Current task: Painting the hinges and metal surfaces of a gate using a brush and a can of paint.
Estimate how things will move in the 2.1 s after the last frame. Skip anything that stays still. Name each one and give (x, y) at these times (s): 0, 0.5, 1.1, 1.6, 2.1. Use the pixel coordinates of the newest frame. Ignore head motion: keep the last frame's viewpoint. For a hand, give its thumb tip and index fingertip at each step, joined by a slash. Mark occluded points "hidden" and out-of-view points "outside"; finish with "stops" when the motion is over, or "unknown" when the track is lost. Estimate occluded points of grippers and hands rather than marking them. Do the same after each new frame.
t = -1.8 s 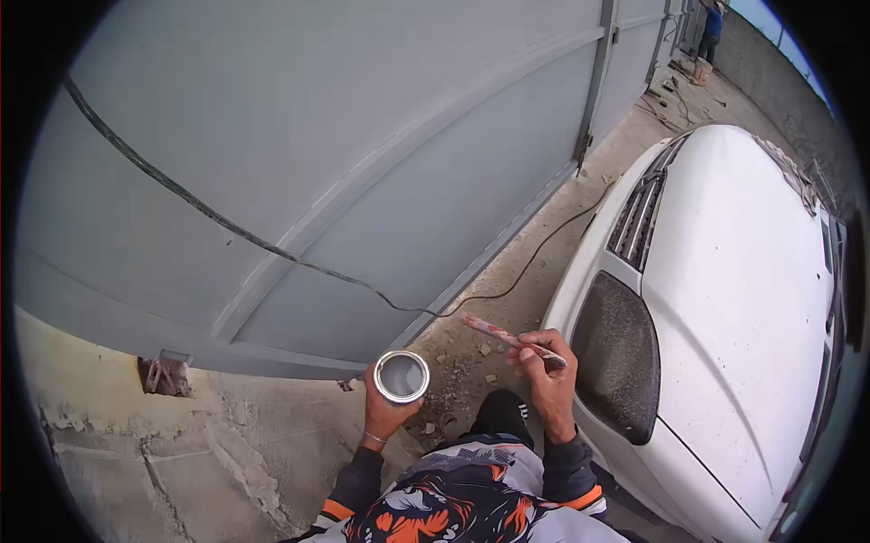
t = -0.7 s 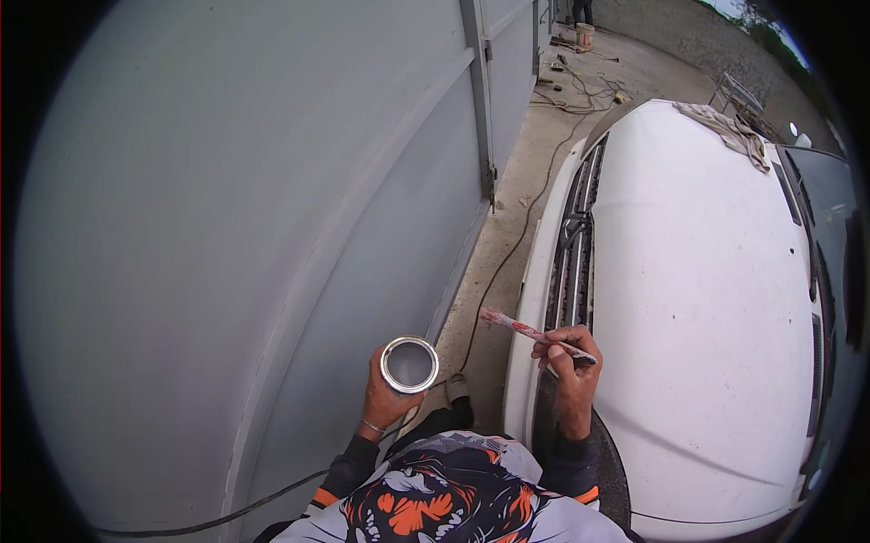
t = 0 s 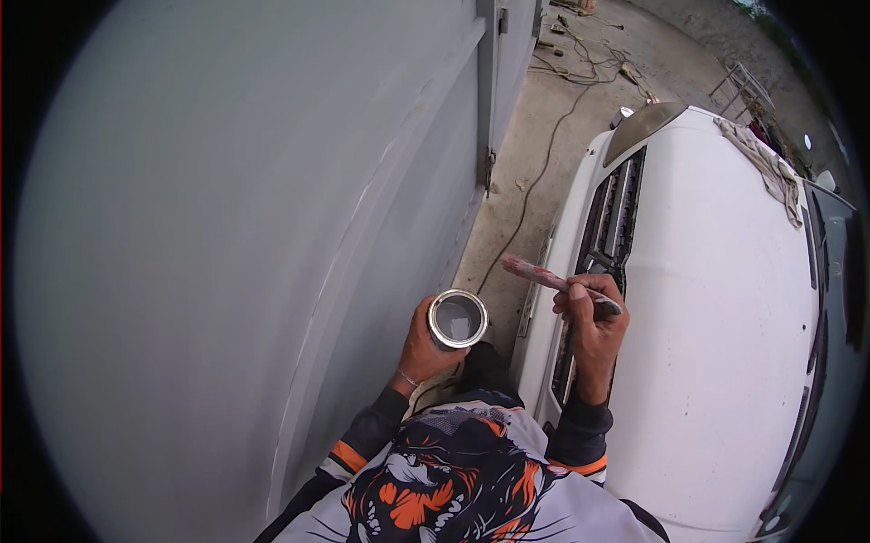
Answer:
red and white can of gray paint: (457, 319) (484, 226) (490, 209) (490, 204) (489, 193)
small red paint-stained brush: (559, 282) (524, 210) (500, 215) (503, 208) (505, 196)
left hand: (463, 347)/(435, 296) (494, 247)/(468, 204) (496, 222)/(481, 192) (497, 218)/(482, 188) (492, 206)/(477, 183)
right hand: (574, 287)/(570, 286) (532, 220)/(531, 215) (500, 220)/(499, 215) (504, 212)/(503, 205) (512, 195)/(510, 195)

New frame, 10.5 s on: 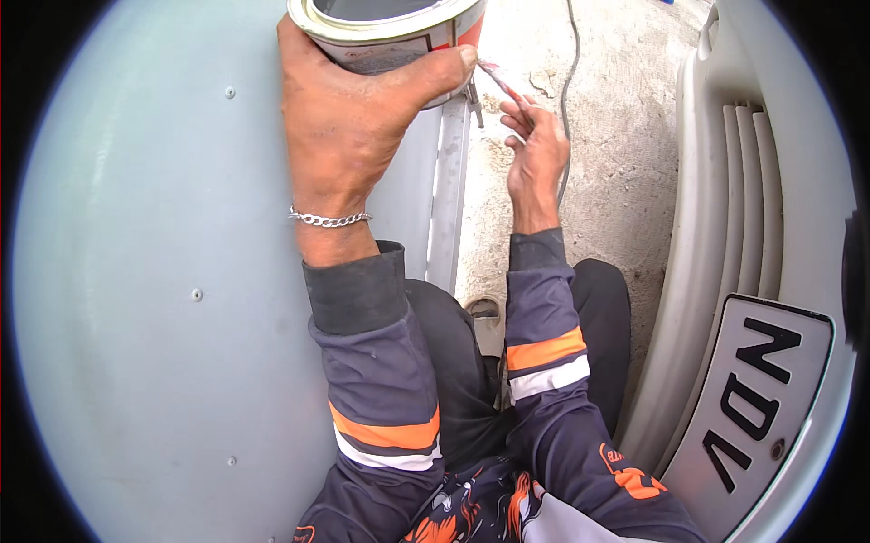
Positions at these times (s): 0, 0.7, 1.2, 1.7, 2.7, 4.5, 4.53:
red and white can of gray paint: (391, 30) (495, 71) (493, 68) (427, 48) (441, 81) (370, 27) (377, 25)
small red paint-stained brush: (508, 91) (616, 79) (553, 56) (701, 74) (621, 99) (462, 94) (467, 96)
left hand: (508, 61)/outside (499, 135)/(448, 7) (516, 136)/(450, 1) (497, 55)/outside (488, 34)/outside (525, 39)/outside (532, 39)/outside
right hand: (530, 107)/(522, 98) (628, 102)/(617, 87) (560, 57)/(560, 50) (629, 19)/(616, 13) (634, 66)/(587, 33) (471, 108)/(466, 104) (474, 109)/(469, 105)

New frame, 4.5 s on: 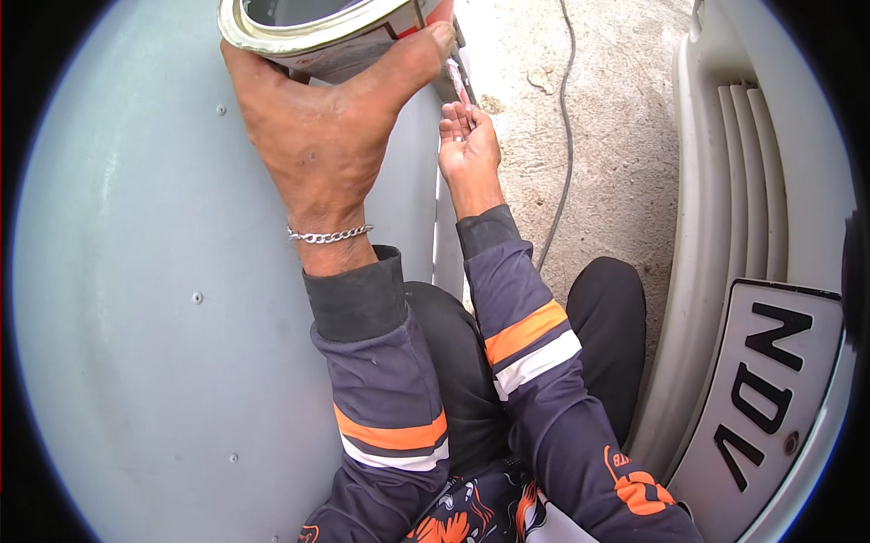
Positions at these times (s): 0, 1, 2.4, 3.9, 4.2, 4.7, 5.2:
red and white can of gray paint: (340, 30) (275, 24) outside outside outside outside (270, 10)
small red paint-stained brush: (462, 95) (448, 74) (437, 45) (426, 34) (446, 79) (469, 128) (464, 113)
left hand: (485, 21)/outside outside outside outside outside outside outside
right hand: (470, 107)/(465, 103) (466, 95)/(457, 88) (456, 71)/(449, 62) (451, 63)/(444, 54) (462, 101)/(457, 93) (479, 139)/(472, 137) (473, 126)/(467, 124)

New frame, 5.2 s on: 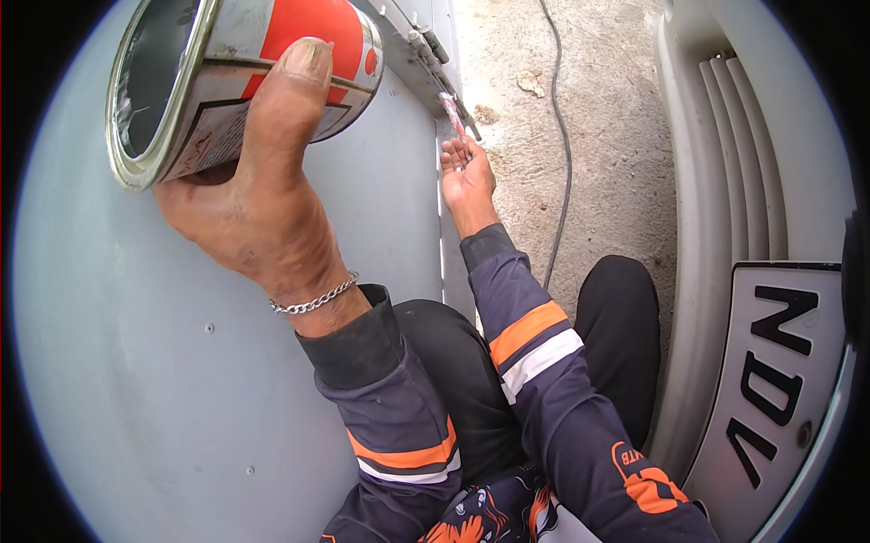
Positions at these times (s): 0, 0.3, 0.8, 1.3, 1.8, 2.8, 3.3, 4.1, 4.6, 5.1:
red and white can of gray paint: (239, 75) (252, 71) (240, 86) (231, 108) (233, 116) (235, 102) (230, 109) (237, 101) (250, 91) (251, 86)
small red paint-stained brush: (458, 128) (468, 141) (463, 142) (487, 137) (473, 128) (460, 128) (443, 106) (439, 105) (429, 93) (422, 85)
left hand: (307, 55)/(224, 39) (330, 48)/(237, 31) (326, 52)/(232, 33) (343, 64)/(254, 24) (355, 12)/outside (341, 23)/(241, 25) (368, 47)/(264, 5) (320, 47)/(242, 24) (335, 48)/(248, 25) (331, 53)/(249, 32)
right hand: (468, 140)/(463, 138) (476, 149)/(471, 148) (466, 146)/(469, 144) (492, 152)/(494, 142) (480, 133)/(478, 130) (462, 132)/(463, 128) (449, 120)/(452, 113) (440, 115)/(446, 107) (430, 104)/(436, 97) (426, 97)/(427, 92)

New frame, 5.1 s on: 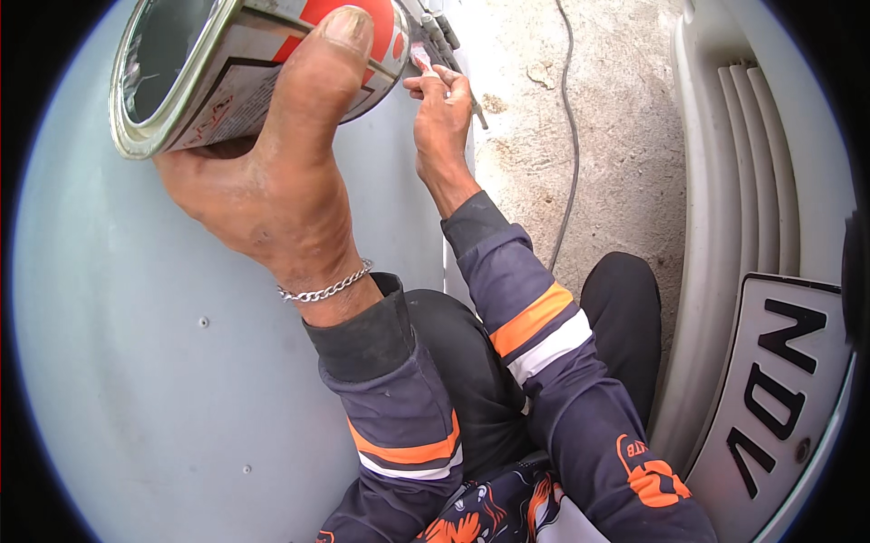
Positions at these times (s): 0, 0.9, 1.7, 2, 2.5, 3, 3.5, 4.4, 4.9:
red and white can of gray paint: (250, 62) (248, 67) (237, 75) (346, 25) (293, 33) (295, 37) (291, 42) (285, 60) (288, 60)
small red paint-stained brush: (428, 71) (447, 93) (437, 110) (526, 125) (564, 82) (502, 124) (485, 91) (495, 96) (482, 85)
left hand: (344, 27)/(251, 5) (350, 29)/(244, 6) (368, 14)/outside (466, 25)/outside (389, 34)/(247, 13) (406, 23)/(261, 6) (414, 18)/outside (417, 4)/outside (425, 6)/outside
right hand: (432, 83)/(432, 78) (476, 108)/(473, 111) (469, 113)/(466, 118) (537, 124)/(528, 123) (587, 99)/(581, 97) (519, 132)/(514, 129) (498, 112)/(493, 99) (501, 101)/(496, 90) (496, 92)/(492, 86)

